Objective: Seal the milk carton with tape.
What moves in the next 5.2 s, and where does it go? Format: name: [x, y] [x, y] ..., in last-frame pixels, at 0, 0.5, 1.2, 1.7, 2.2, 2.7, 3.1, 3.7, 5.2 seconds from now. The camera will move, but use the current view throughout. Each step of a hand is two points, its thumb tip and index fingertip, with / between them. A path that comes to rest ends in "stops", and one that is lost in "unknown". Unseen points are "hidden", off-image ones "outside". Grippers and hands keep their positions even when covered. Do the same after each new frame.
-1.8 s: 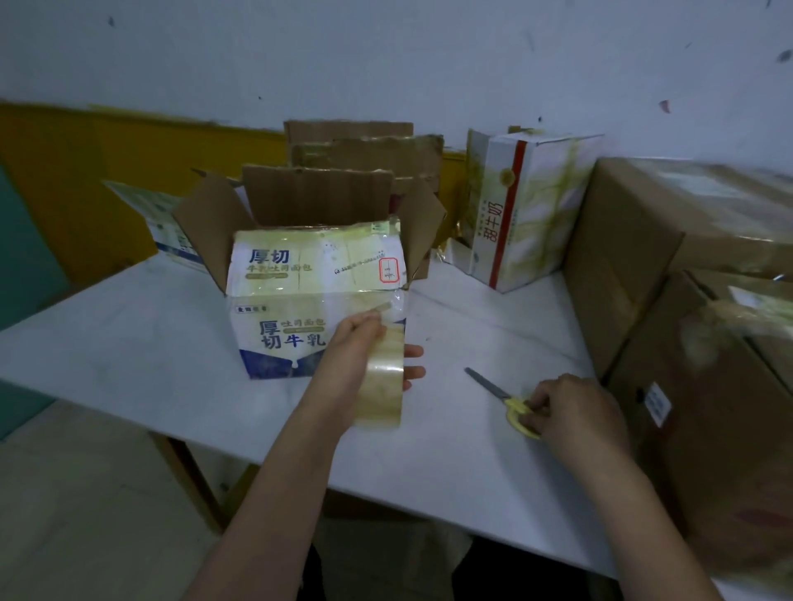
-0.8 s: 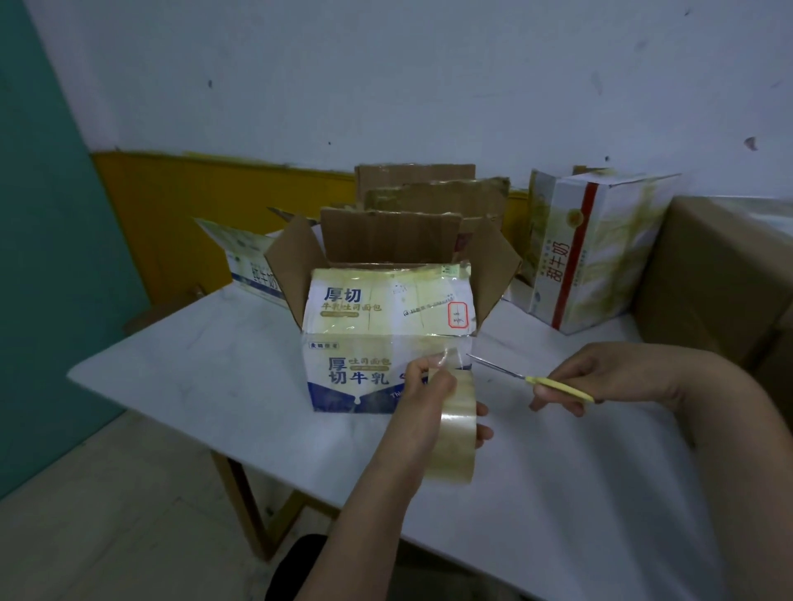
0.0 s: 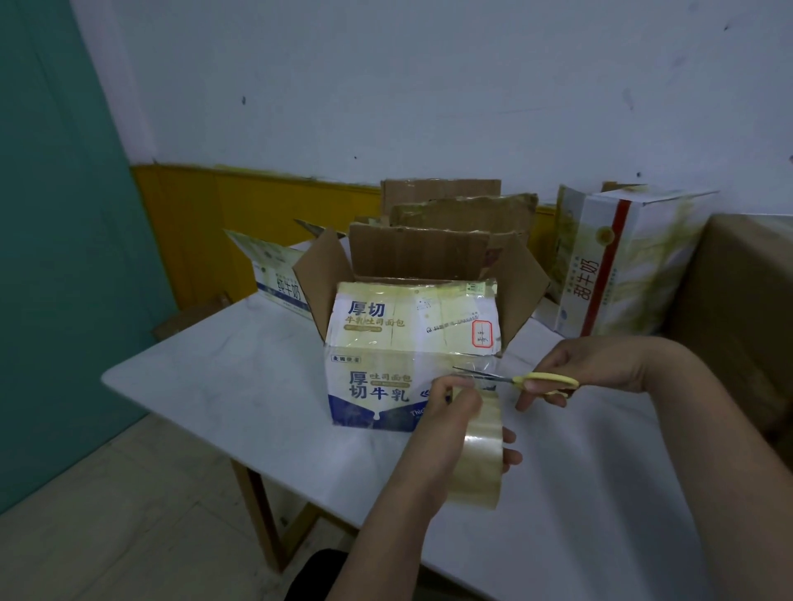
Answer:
white and blue milk toast carton: [413, 335] [413, 335] [413, 335] [413, 335] [413, 335] [413, 335] [413, 335] [418, 335] [430, 335]
roll of clear packing tape: [476, 449] [476, 455] [441, 515] [393, 586] outside outside [399, 581] stops
yellow-handled scissors: [520, 379] [512, 384] [538, 482] [547, 488] stops
left hand: [476, 397]/[479, 386] [478, 408]/[485, 392] [441, 441]/[443, 424] [414, 493]/[368, 415] [412, 535]/[346, 471] [411, 503]/[353, 458] [399, 485]/[356, 452] [445, 327]/[441, 314] [472, 306]/[447, 277]
right hand: [519, 385]/[529, 413] [513, 400]/[505, 412] [572, 494]/[565, 500] [410, 453]/[421, 472] [411, 487]/[422, 496] [417, 490]/[469, 457] [443, 472]/[459, 456] [478, 365]/[471, 337] [542, 300]/[528, 311]

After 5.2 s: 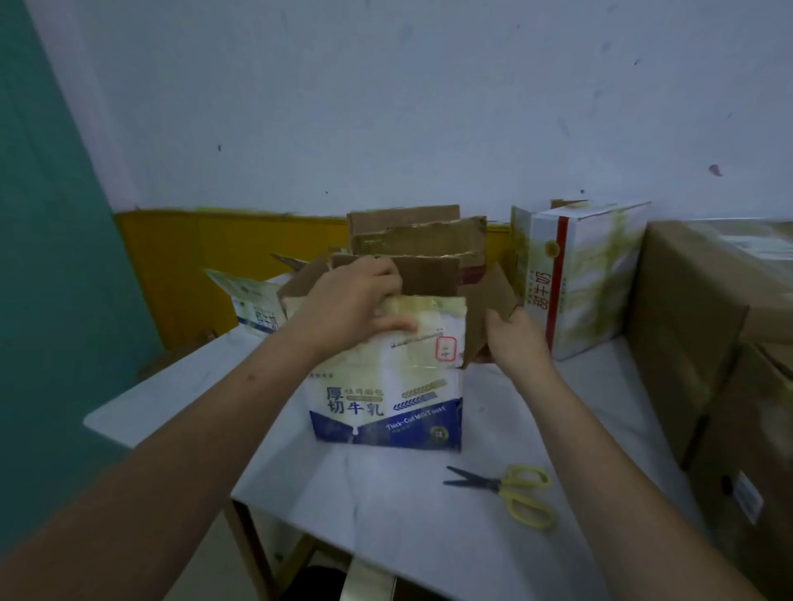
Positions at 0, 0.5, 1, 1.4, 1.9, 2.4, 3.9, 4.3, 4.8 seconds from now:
white and blue milk toast carton: [390, 353] [414, 377] [407, 376] [419, 374] [423, 371] [421, 375] stops
roll of clear packing tape: [369, 582] [369, 582] [369, 582] [369, 582] [369, 582] [369, 582] outside outside [359, 401]
left hand: [420, 323]/[400, 299] [444, 352]/[448, 335] [419, 295]/[431, 273] [336, 302]/[335, 297] [387, 419]/[405, 368] [398, 312]/[382, 275] [394, 567]/[377, 539] outside [423, 372]/[442, 388]
right hand: [490, 313]/[479, 324] [489, 322]/[498, 270] [436, 356]/[442, 319] [438, 326]/[457, 289] [454, 318]/[484, 242] [497, 287]/[482, 308] [412, 478]/[392, 484] [393, 478]/[373, 486] [440, 370]/[442, 370]

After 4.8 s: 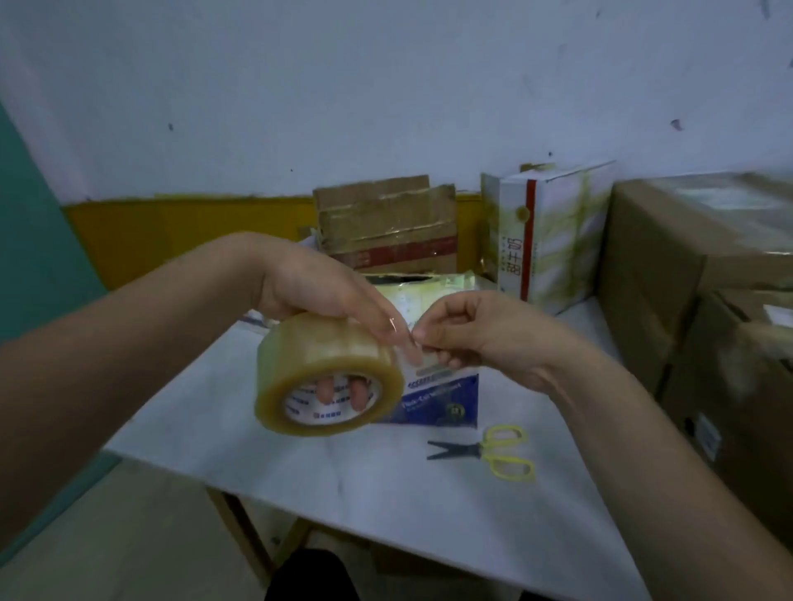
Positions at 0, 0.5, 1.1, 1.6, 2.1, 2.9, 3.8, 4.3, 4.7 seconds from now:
white and blue milk toast carton: [428, 353] [428, 353] [428, 353] [428, 353] [428, 353] [429, 350] [455, 350] [454, 343] [454, 343]
roll of clear packing tape: [330, 375] [375, 248] [421, 266] [400, 268] [395, 270] [317, 353] [319, 360] [351, 364] [347, 369]
yellow-handled scissors: [488, 451] [488, 451] [488, 451] [488, 451] [488, 451] [488, 451] [491, 453] [461, 465] [353, 283]
left hand: [395, 342]/[415, 356] [434, 226]/[408, 227] [413, 283]/[412, 261] [388, 271]/[392, 254] [374, 274]/[381, 237] [300, 344]/[341, 301] [374, 353]/[396, 341] [357, 315]/[356, 313] [376, 337]/[387, 342]
right hand: [412, 339]/[415, 338] [454, 253]/[458, 245] [480, 293]/[477, 297] [476, 331]/[483, 338] [437, 286]/[444, 278] [434, 273]/[444, 270] [510, 451]/[504, 435] [471, 486]/[479, 467] [352, 281]/[372, 310]

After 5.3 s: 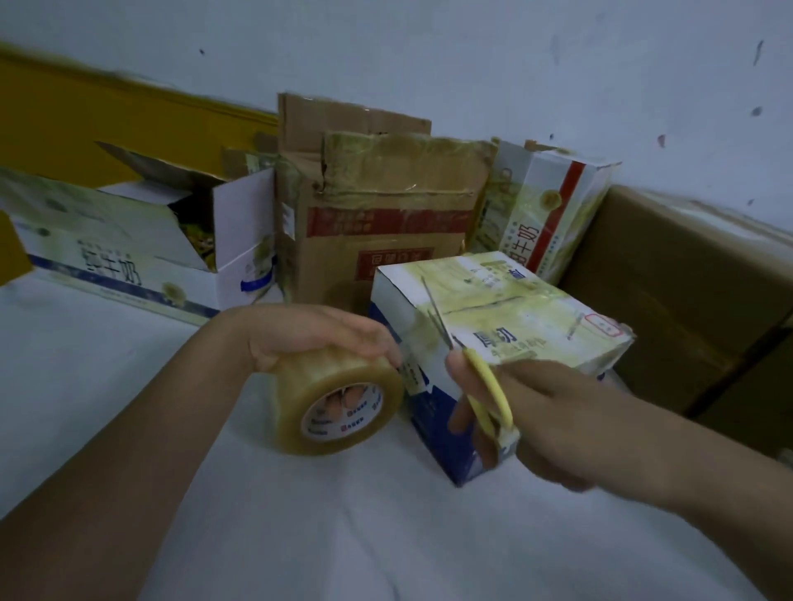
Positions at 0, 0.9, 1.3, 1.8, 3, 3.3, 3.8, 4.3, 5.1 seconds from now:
white and blue milk toast carton: [496, 347] [496, 347] [496, 347] [496, 347] [496, 347] [496, 347] [496, 347] [495, 357] [551, 324]
roll of clear packing tape: [337, 400] [333, 400] [323, 408] [229, 516] outside outside outside stops
yellow-handled scissors: [468, 366] [408, 390] [404, 423] [352, 456] [371, 462] stops
left hand: [384, 351]/[399, 364] [391, 349]/[399, 368] [365, 353]/[380, 366] [254, 389]/[292, 395] outside/[130, 538] [186, 557]/[115, 503] [272, 406]/[275, 389] [444, 300]/[387, 261] [524, 290]/[477, 270]
right hand: [441, 345]/[448, 436] [395, 354]/[398, 435] [398, 409]/[408, 455] [388, 458]/[379, 455] [208, 559]/[230, 568] [197, 556]/[262, 503] [466, 368]/[474, 409] [610, 238]/[590, 255] [630, 317]/[638, 334]

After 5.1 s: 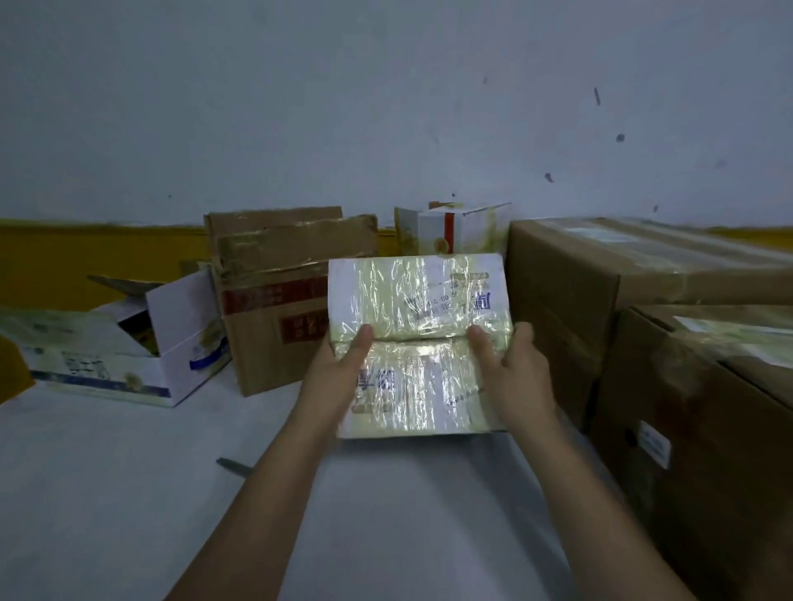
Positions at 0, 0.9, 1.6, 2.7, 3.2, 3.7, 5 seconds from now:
white and blue milk toast carton: [421, 347] [434, 403] [431, 404] [422, 419] [428, 414] stops
left hand: [371, 322]/[353, 315] [356, 344]/[377, 362] [318, 389]/[324, 371] [427, 419]/[445, 396] [453, 443]/[448, 410] [46, 594]/[33, 580] outside/[323, 592]
right hand: [472, 328]/[494, 342] [488, 335]/[495, 360] [503, 347]/[498, 341] [459, 461]/[455, 398] [469, 430]/[459, 406] [308, 518]/[285, 506] [314, 537]/[307, 526]

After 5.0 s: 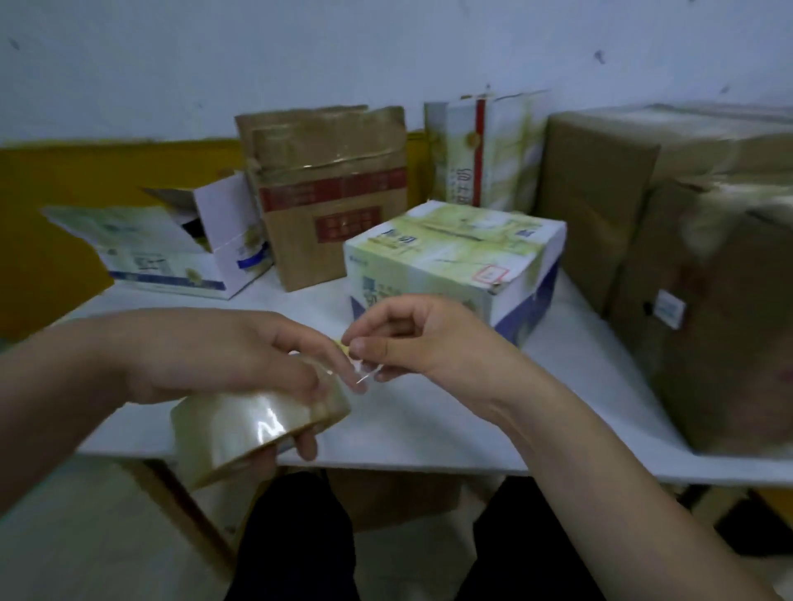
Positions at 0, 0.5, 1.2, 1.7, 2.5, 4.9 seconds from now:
roll of clear packing tape: [260, 427] [422, 381] [436, 378] [414, 384] [414, 384] [404, 394]
yellow-handled scissors: [296, 336] [296, 336] [296, 336] [310, 350] [326, 317] [474, 328]
left hand: [329, 402]/[362, 392] [464, 292]/[459, 323] [466, 306]/[463, 331] [297, 354]/[304, 331] [307, 298]/[316, 314] [455, 325]/[461, 348]
right hand: [354, 352]/[348, 344] [468, 224]/[467, 223] [441, 291]/[443, 253] [331, 259]/[332, 254] [340, 286]/[350, 278] [455, 324]/[499, 385]

